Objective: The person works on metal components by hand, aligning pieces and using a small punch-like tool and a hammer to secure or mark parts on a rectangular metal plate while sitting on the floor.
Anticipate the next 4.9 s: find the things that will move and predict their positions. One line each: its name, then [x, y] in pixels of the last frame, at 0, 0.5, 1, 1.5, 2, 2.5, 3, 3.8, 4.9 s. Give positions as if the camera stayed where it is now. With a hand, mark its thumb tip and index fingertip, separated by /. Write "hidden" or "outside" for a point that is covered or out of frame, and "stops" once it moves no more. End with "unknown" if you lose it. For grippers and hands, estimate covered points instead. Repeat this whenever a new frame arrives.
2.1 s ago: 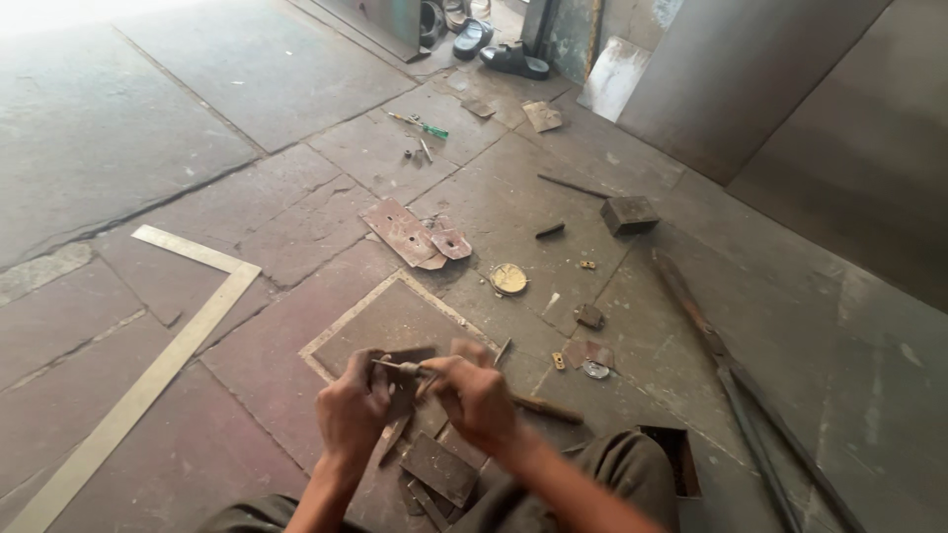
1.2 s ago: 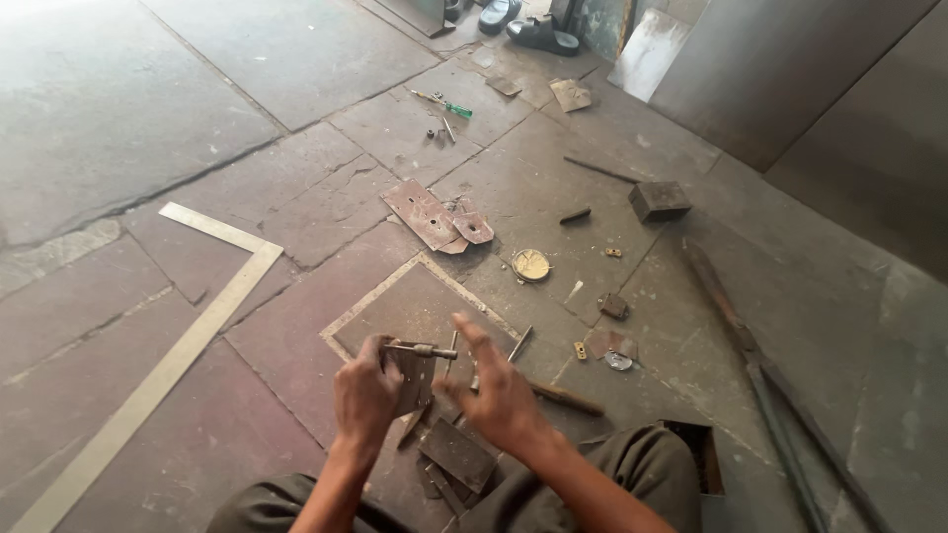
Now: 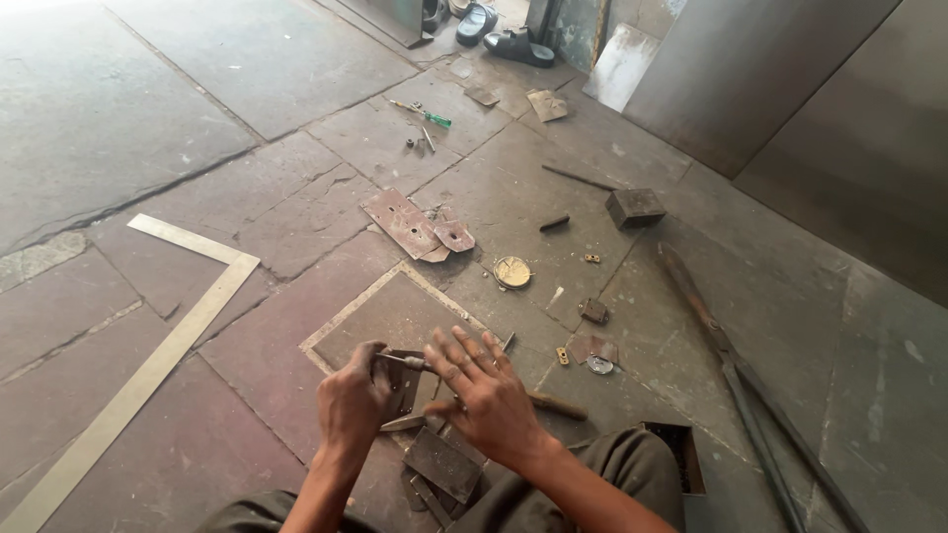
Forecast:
T-handle tap wrench: [416, 363] [429, 375] [431, 378] [433, 358] [454, 364] [444, 370] [446, 372] [452, 374] [444, 368]
rusty rectangular plate with holes: [403, 385] [406, 389] [416, 391] [402, 351] [420, 366] [412, 382] [415, 382] [417, 380] [406, 380]
left hand: [378, 354]/[379, 341] [390, 366]/[390, 356] [395, 367]/[395, 353] [398, 341]/[393, 325] [422, 354]/[413, 355] [417, 359]/[411, 349] [417, 358]/[410, 358] [423, 352]/[420, 355] [411, 361]/[405, 361]
right hand: [430, 401]/[438, 344] [448, 383]/[461, 342] [465, 351]/[434, 358] [460, 343]/[440, 342] [492, 361]/[489, 336] [486, 366]/[465, 359] [478, 361]/[455, 393] [481, 356]/[457, 384] [473, 394]/[492, 349]

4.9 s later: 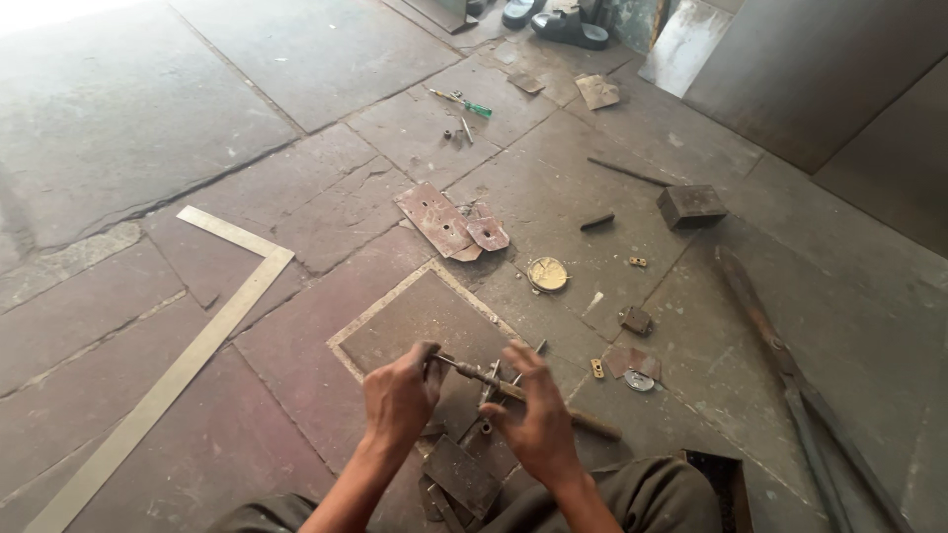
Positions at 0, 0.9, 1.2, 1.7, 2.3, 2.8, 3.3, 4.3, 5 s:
rusty rectangular plate with holes: [436, 378] [431, 383] [440, 391] [415, 423] [433, 459] [437, 479] [443, 483] [430, 476] [431, 483]
left hand: [440, 358]/[435, 357] [435, 361]/[433, 352] [445, 368]/[449, 354] [410, 360]/[435, 384] [455, 409]/[435, 428] [464, 425]/[437, 445] [471, 427]/[446, 446] [457, 421]/[435, 441] [462, 428]/[433, 451]
right hand: [500, 401]/[522, 353] [472, 414]/[513, 351] [510, 361]/[488, 388] [495, 384]/[480, 366] [486, 421]/[478, 402] [484, 428]/[485, 416] [482, 432]/[501, 426] [484, 432]/[478, 416] [493, 429]/[487, 417]

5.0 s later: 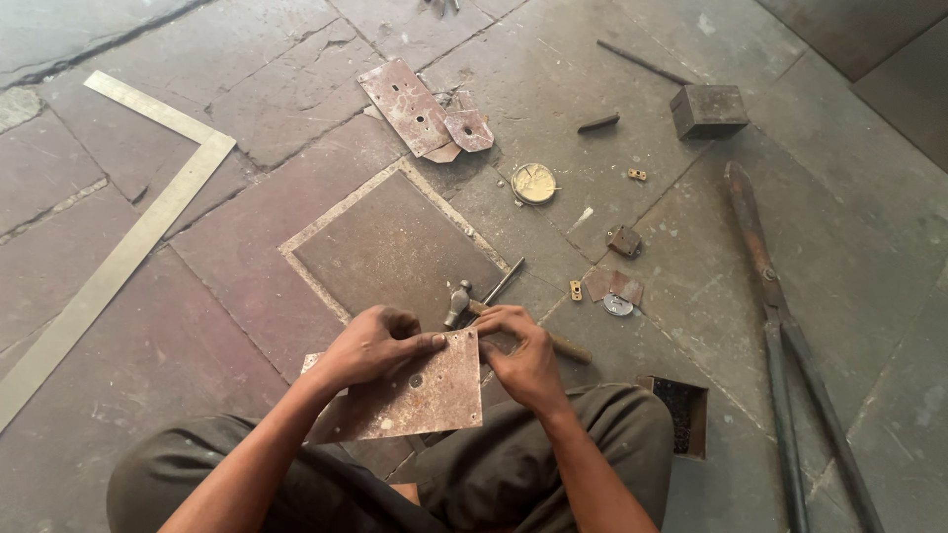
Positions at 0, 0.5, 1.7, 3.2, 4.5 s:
rusty rectangular plate with holes: [406, 388] [408, 378] [537, 78] stops
grey and rust rectangular plate with holes: [404, 108] [404, 108] [400, 95] [369, 454] [329, 223]
left hand: [441, 341]/[409, 359] [442, 332]/[418, 348] [387, 136]/[392, 143] [406, 360]/[409, 352] [277, 233]/[298, 254]
right hand: [474, 344]/[469, 331] [472, 339]/[484, 332] [470, 368]/[462, 348] [441, 342]/[446, 321] [434, 376]/[433, 341]

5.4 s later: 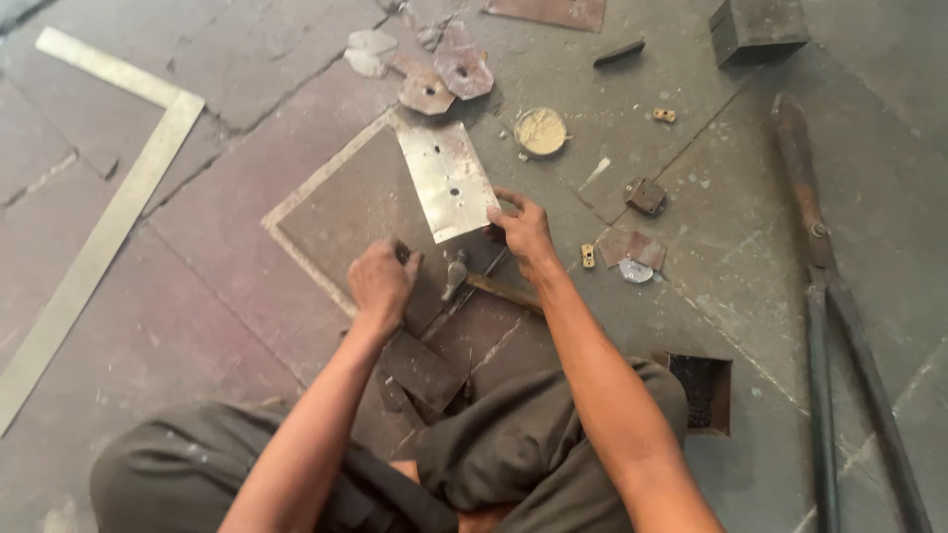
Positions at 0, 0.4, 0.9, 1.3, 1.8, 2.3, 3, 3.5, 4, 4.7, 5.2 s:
T-handle tap wrench: hidden hidden hidden hidden hidden hidden hidden hidden [464, 353] [353, 316] [341, 291]
grey and rust rectangular plate with holes: [447, 181] [457, 169] [466, 171] [419, 180] [421, 189] [421, 189] [434, 159] [459, 192] [456, 155] [364, 325] [334, 300]
wooden-handled ball-peen hammer: [504, 292] [504, 292] [504, 292] [504, 292] [472, 329] [469, 260] [536, 286] [570, 314] stops
slim steel punch: [493, 264] [450, 288] [504, 304] [323, 207] [393, 227] [415, 233] [428, 220] [477, 275] [468, 333] stops
left hand: [421, 254]/[403, 256] [492, 269]/[490, 276] [490, 313]/[485, 306] [372, 215]/[362, 204] [411, 241]/[409, 231] [411, 245]/[421, 224] [434, 228]/[423, 227] [467, 293]/[454, 292] [454, 191]/[428, 177] [336, 293]/[335, 264] [338, 281]/[324, 268]
right hand: [488, 209]/[491, 190] [507, 194]/[505, 182] [520, 196]/[519, 181] [466, 229]/[472, 210] [470, 301]/[477, 271] [489, 295]/[482, 261] [538, 298]/[530, 272] [473, 368]/[469, 336] [460, 357]/[474, 347] [350, 333]/[339, 303] [352, 329]/[338, 284]

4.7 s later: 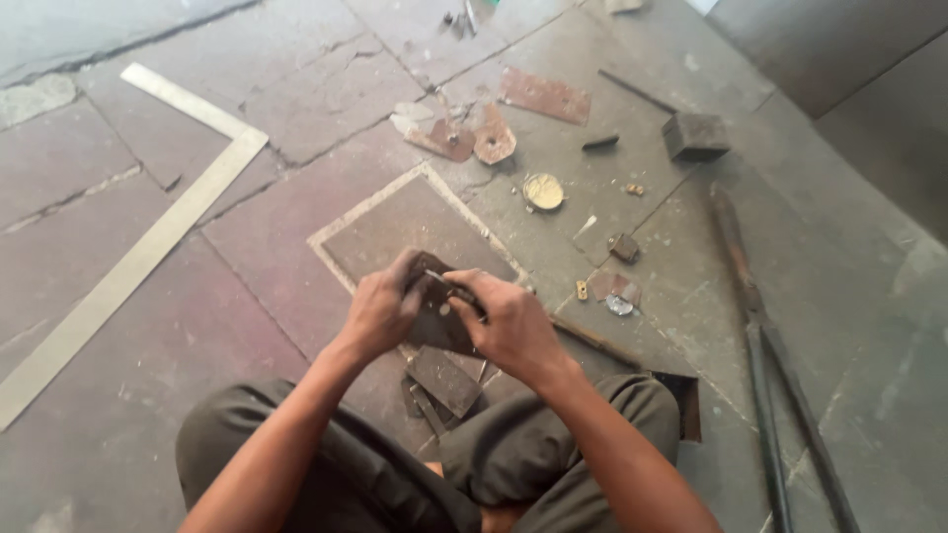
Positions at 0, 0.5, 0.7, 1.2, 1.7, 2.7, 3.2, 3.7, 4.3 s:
T-handle tap wrench: [455, 289] [436, 275] [440, 272] [436, 274] [422, 265] [430, 266] [436, 274] [420, 269] [414, 272]
grey and rust rectangular plate with holes: [441, 311] [424, 285] [423, 260] [426, 285] [417, 285] [426, 288] [421, 272] [409, 281] [409, 290]
left hand: [424, 281]/[424, 258] [431, 269]/[420, 258] [425, 259]/[408, 245] [426, 271]/[412, 254] [420, 257]/[415, 250] [410, 250]/[408, 237] [420, 266]/[413, 248] [417, 266]/[407, 246] [406, 258]/[408, 246]
right hand: [453, 300]/[449, 275] [444, 305]/[438, 267] [435, 285]/[434, 251] [433, 293]/[432, 264] [431, 289]/[431, 253] [446, 277]/[453, 231] [435, 281]/[433, 258] [422, 281]/[424, 246] [415, 294]/[416, 252]

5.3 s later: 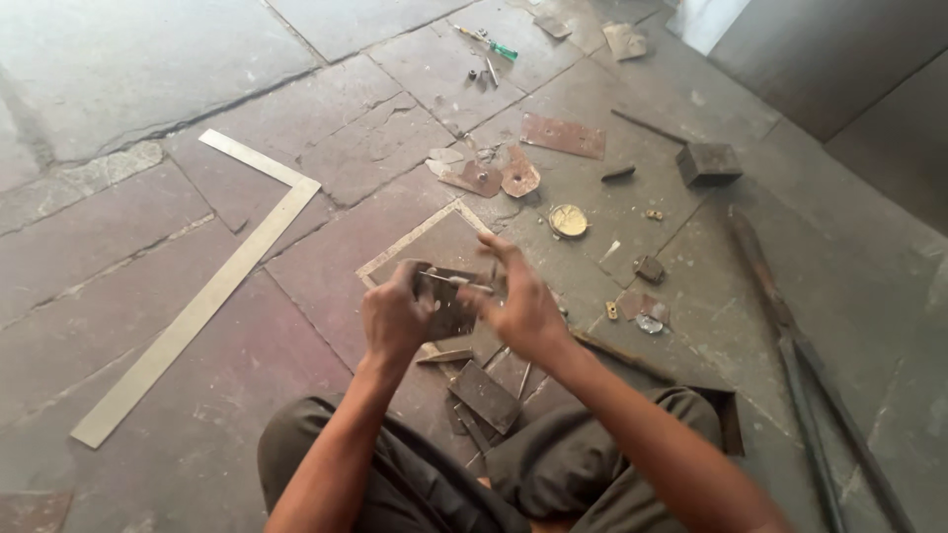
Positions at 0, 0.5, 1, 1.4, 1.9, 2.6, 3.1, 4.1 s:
T-handle tap wrench: [462, 283] [456, 286] [469, 287] [449, 282] [449, 279] [459, 292] [454, 294] [467, 303]
grey and rust rectangular plate with holes: [447, 303] [439, 288] [440, 293] [441, 317] stops
right hand: [472, 277]/[475, 238] [460, 265]/[452, 250] [477, 280]/[480, 254] [467, 313]/[472, 267] [461, 323]/[462, 267] [489, 275]/[470, 278] [477, 282]/[460, 283] [505, 282]/[470, 289]

